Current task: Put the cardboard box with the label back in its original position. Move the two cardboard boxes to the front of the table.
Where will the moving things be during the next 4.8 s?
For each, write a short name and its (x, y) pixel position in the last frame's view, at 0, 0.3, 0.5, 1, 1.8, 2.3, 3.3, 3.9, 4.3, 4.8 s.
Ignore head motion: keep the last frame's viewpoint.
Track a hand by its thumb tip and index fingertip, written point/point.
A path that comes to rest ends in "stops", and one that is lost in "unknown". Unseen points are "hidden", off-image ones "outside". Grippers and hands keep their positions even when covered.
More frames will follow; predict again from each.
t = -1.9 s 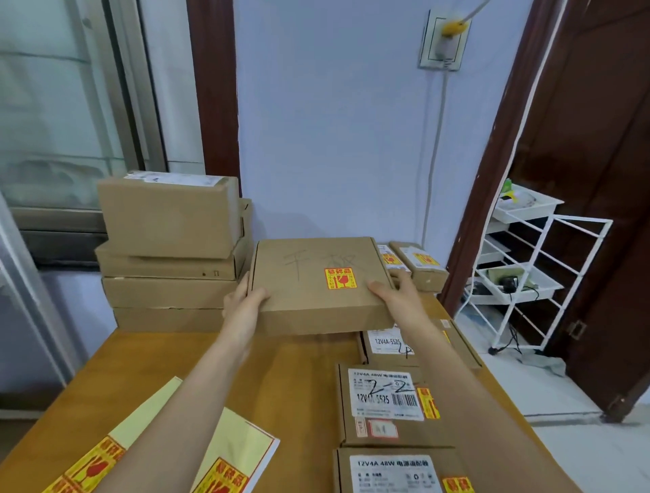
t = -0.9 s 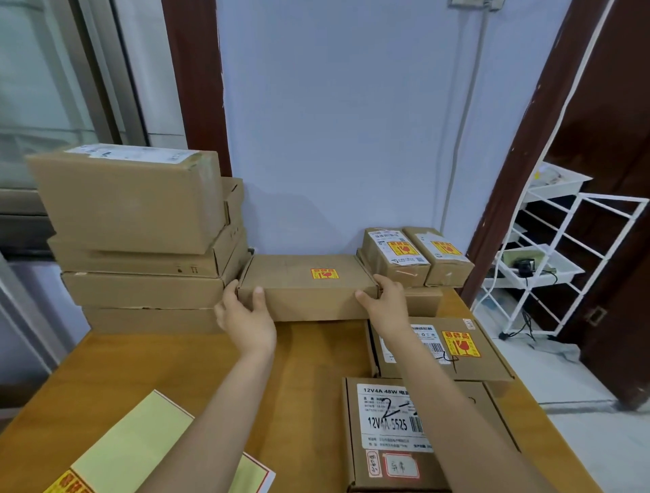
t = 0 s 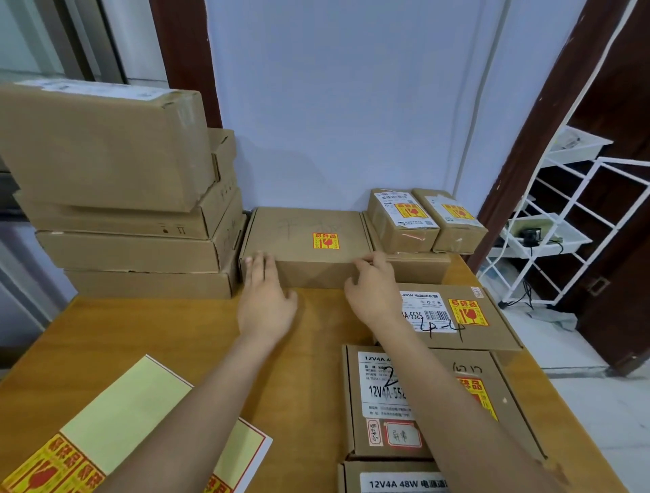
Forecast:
wide flat cardboard box with fragile sticker: (306, 244) (308, 245) (312, 270) stops
adapter box marked 2-2: (437, 405) (437, 405) (437, 405) (442, 412) (450, 412) (424, 404) (354, 343) (289, 237) (312, 221) (314, 196)
adapter box marked 4-4: (449, 318) (449, 318) (449, 318) (435, 314) (421, 309) (463, 315) (489, 301) (396, 247) (344, 258) (333, 239)
left hand: (288, 283)/(263, 248) (290, 281)/(271, 251) (313, 293)/(309, 277) (366, 358)/(353, 346) (414, 385)/(357, 350) (375, 373)/(353, 368) (297, 328)/(270, 312) (239, 221)/(203, 230) (265, 207)/(240, 217) (272, 186)/(260, 200)
right hand: (354, 275)/(355, 260) (352, 280)/(354, 259) (367, 279)/(367, 258) (496, 335)/(515, 342) (458, 321)/(474, 321) (509, 331)/(525, 342) (541, 324)/(548, 324) (424, 240)/(444, 234) (394, 224)/(393, 222) (385, 169)/(373, 191)

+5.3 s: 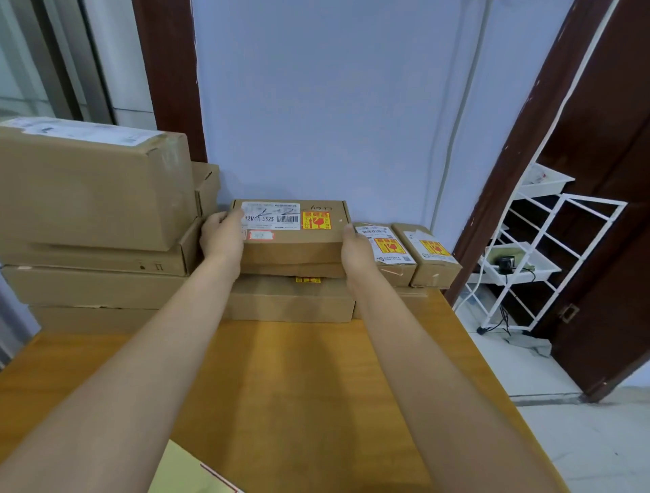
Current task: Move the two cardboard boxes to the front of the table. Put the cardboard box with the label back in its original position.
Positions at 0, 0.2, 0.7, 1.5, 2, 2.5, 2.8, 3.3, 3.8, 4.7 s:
adapter box marked 2-2: (290, 229) (288, 235) (287, 234) (293, 226) (293, 246) stops
adapter box with clean 12V4A label: outside outside outside outside outside outside outside (397, 467) (333, 326) (301, 214)
left hand: (242, 208)/(246, 215) (238, 220)/(237, 225) (248, 263)/(217, 244) (258, 258)/(251, 242) (270, 291)/(271, 280) (334, 469)/(306, 484) outside outside (249, 328)/(234, 353) (253, 215)/(237, 202)
right hand: (352, 224)/(345, 234) (341, 237)/(347, 247) (319, 261)/(358, 246) (313, 267)/(351, 245) (330, 300)/(330, 276) (425, 432)/(425, 426) outside (479, 444)/outside (430, 357)/(414, 332) (350, 225)/(365, 207)

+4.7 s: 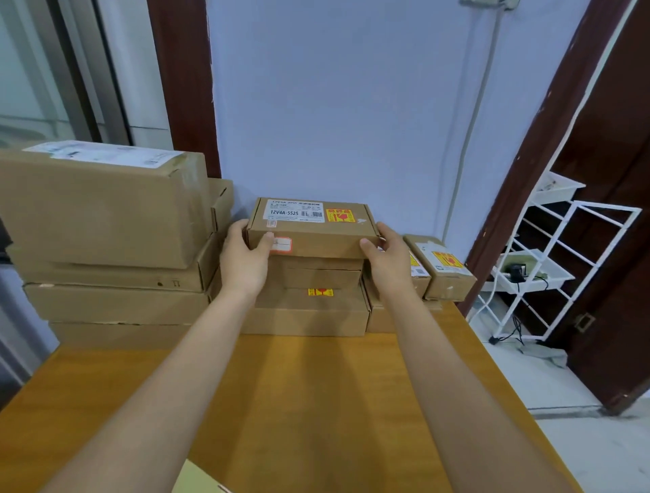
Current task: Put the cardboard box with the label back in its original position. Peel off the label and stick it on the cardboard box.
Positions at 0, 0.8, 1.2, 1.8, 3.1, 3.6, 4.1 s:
tall taped cardboard box with shipping label: (107, 205) (107, 205) (107, 205) (112, 205) (372, 438) (374, 429) (416, 465)
sheet of yellow and red fragile stickers: (198, 481) (198, 481) (198, 481) (198, 481) (198, 481) outside outside
left hand: (268, 230)/(251, 217) (269, 257)/(244, 230) (159, 222)/(145, 199) (9, 202)/outside (307, 376)/(277, 351) outside/(150, 482) outside
right hand: (364, 239)/(378, 220) (362, 242)/(364, 221) (273, 257)/(254, 250) (138, 250)/(163, 202) (452, 491)/(431, 461) (434, 469)/(422, 491) outside

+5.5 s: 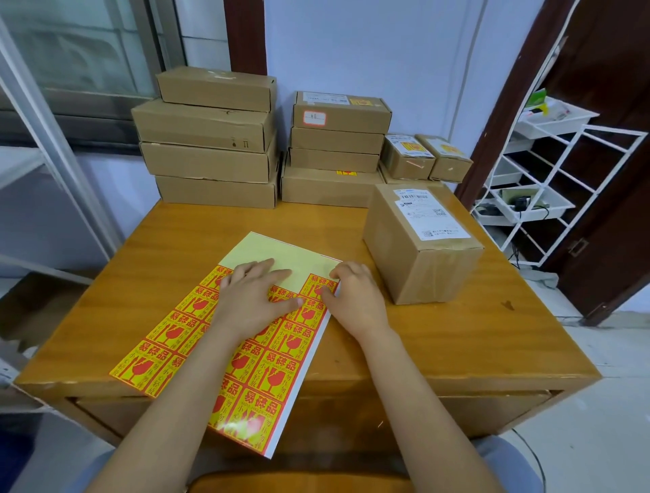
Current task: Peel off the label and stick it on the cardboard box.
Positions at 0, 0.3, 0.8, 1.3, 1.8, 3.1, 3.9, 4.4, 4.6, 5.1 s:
sheet of yellow and red fragile stickers: (239, 335) (237, 336) (238, 335) (237, 335) (238, 336) (276, 353) (268, 334) stops
left hand: (302, 294)/(289, 261) (303, 292)/(289, 261) (303, 293)/(289, 261) (302, 292)/(288, 261) (302, 293)/(288, 262) (307, 255)/(313, 251) (297, 238)/(293, 249) (300, 238)/(293, 253) stops
right hand: (324, 281)/(332, 271) (314, 284)/(326, 260) (318, 284)/(326, 269) (321, 281)/(327, 269) (322, 283)/(329, 275) (329, 270)/(316, 257) (308, 258)/(306, 246) (306, 256)/(303, 246) (306, 255)/(301, 246) (307, 255)/(307, 249)

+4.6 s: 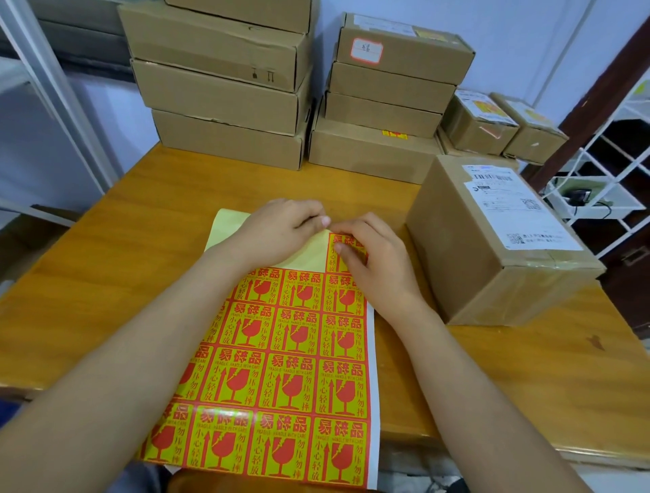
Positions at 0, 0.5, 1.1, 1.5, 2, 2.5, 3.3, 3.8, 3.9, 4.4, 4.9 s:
left hand: (329, 216)/(316, 234) (330, 216)/(312, 232) (329, 218)/(311, 233) (331, 221)/(311, 235) (332, 249)/(322, 229) (329, 239)/(324, 235) (329, 224)/(323, 243) (340, 236)/(325, 243) (343, 260)/(335, 243) (345, 281)/(331, 244) (323, 237)/(323, 239)
right hand: (336, 241)/(330, 227) (336, 241)/(337, 232) (342, 238)/(348, 237) (343, 241)/(351, 241) (350, 234)/(357, 238) (340, 241)/(329, 224) (339, 237)/(333, 227) (351, 232)/(339, 222) (350, 233)/(340, 220) (343, 232)/(329, 225) (335, 237)/(338, 232)

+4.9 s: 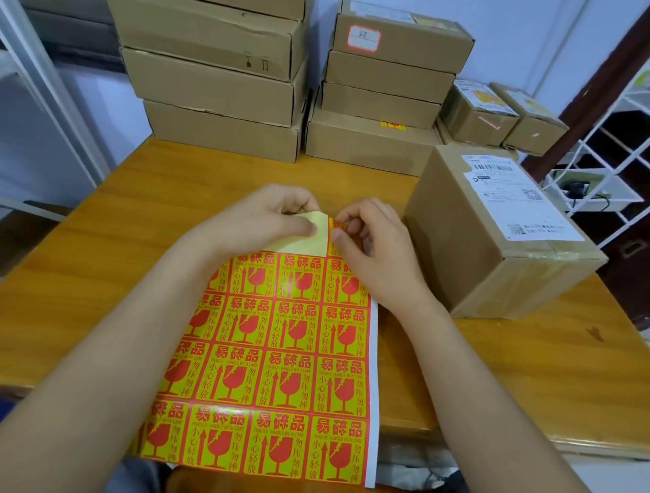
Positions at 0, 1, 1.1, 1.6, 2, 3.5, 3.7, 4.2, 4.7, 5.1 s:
sheet of yellow and red fragile stickers: (272, 338) (272, 341) (272, 343) (278, 267) (284, 222) (291, 210) (289, 211) (278, 221) (286, 217) (283, 220)
left hand: (320, 229)/(320, 231) (321, 230)/(328, 227) (329, 233)/(330, 228) (332, 206)/(329, 184) (371, 253)/(340, 202) (345, 228)/(343, 223) (343, 227)/(340, 224) (339, 231)/(336, 220) (338, 227)/(337, 220) (334, 226)/(332, 223)
right hand: (332, 229)/(335, 224) (344, 218)/(343, 202) (330, 230)/(329, 215) (356, 214)/(363, 224) (356, 223)/(340, 215) (346, 224)/(357, 202) (345, 225)/(354, 200) (343, 229)/(335, 218) (345, 220)/(339, 206) (344, 220)/(337, 209)

